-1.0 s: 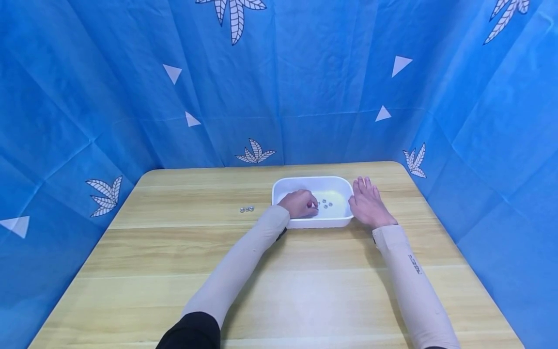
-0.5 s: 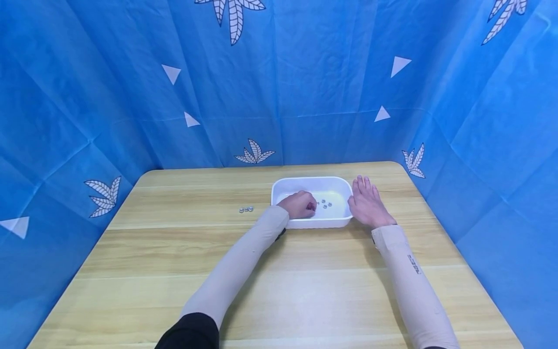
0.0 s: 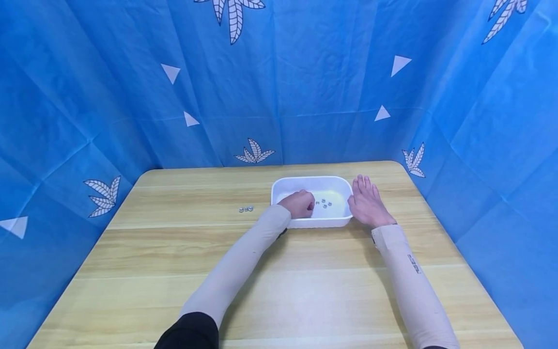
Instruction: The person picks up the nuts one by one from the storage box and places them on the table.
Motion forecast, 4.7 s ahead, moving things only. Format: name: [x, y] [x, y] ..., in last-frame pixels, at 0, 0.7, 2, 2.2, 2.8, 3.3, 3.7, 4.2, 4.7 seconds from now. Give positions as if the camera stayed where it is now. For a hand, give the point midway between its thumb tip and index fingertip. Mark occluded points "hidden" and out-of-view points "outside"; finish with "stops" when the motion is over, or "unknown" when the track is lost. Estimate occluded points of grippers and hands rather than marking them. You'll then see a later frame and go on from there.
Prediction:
left hand: [308, 214] [310, 214] [307, 213] [305, 212] [300, 209] [296, 208] [292, 207] [287, 206] [282, 204]

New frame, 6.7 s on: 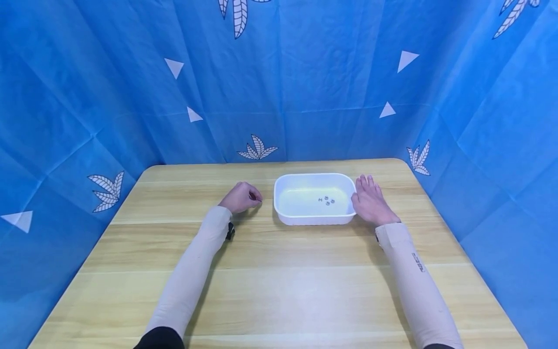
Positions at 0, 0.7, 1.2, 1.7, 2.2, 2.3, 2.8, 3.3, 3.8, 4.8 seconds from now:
left hand: [257, 203] [256, 206] [255, 206] [255, 206] [254, 192] [254, 189] [271, 182] [301, 195] [311, 204] [323, 205]

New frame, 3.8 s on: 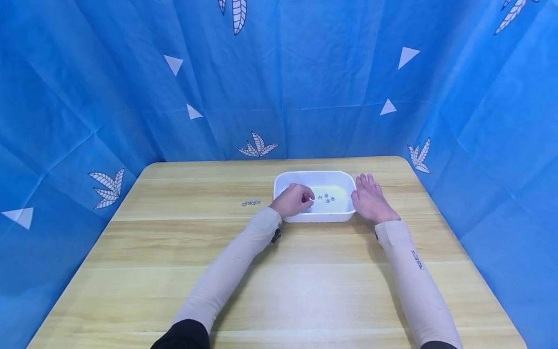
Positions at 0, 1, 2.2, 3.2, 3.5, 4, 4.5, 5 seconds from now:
left hand: [310, 202] [323, 203] [320, 208] [315, 206] stops

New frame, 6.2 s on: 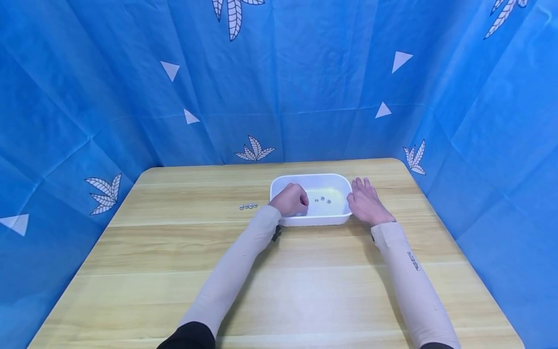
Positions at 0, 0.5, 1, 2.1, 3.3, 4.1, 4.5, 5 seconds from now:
small silver nut: hidden hidden [298, 203] [279, 198] [242, 206] stops
left hand: [304, 208] [300, 205] [295, 204] [275, 198] [237, 207] [235, 214] stops

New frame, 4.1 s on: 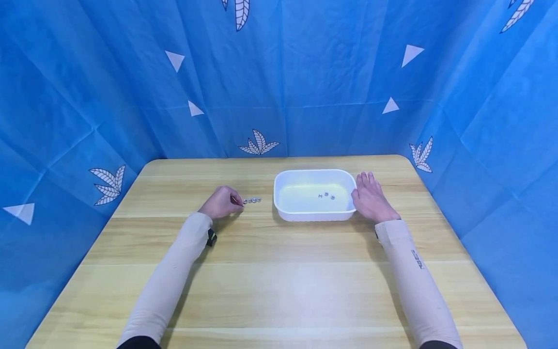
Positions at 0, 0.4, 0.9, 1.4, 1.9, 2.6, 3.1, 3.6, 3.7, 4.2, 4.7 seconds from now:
left hand: [239, 209] [241, 208] [240, 207] [240, 206] [238, 200] [265, 175] [295, 188] [310, 203] [312, 203] [316, 201] [320, 199]

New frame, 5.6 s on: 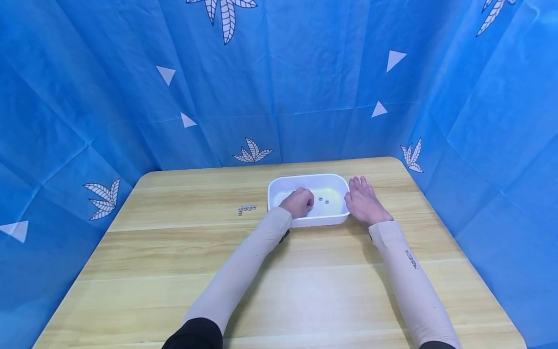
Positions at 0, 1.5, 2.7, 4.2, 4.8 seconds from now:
small silver nut: hidden hidden [308, 205] [280, 199] [273, 196]
left hand: [307, 208] [311, 207] [305, 207] [277, 200] [269, 198]

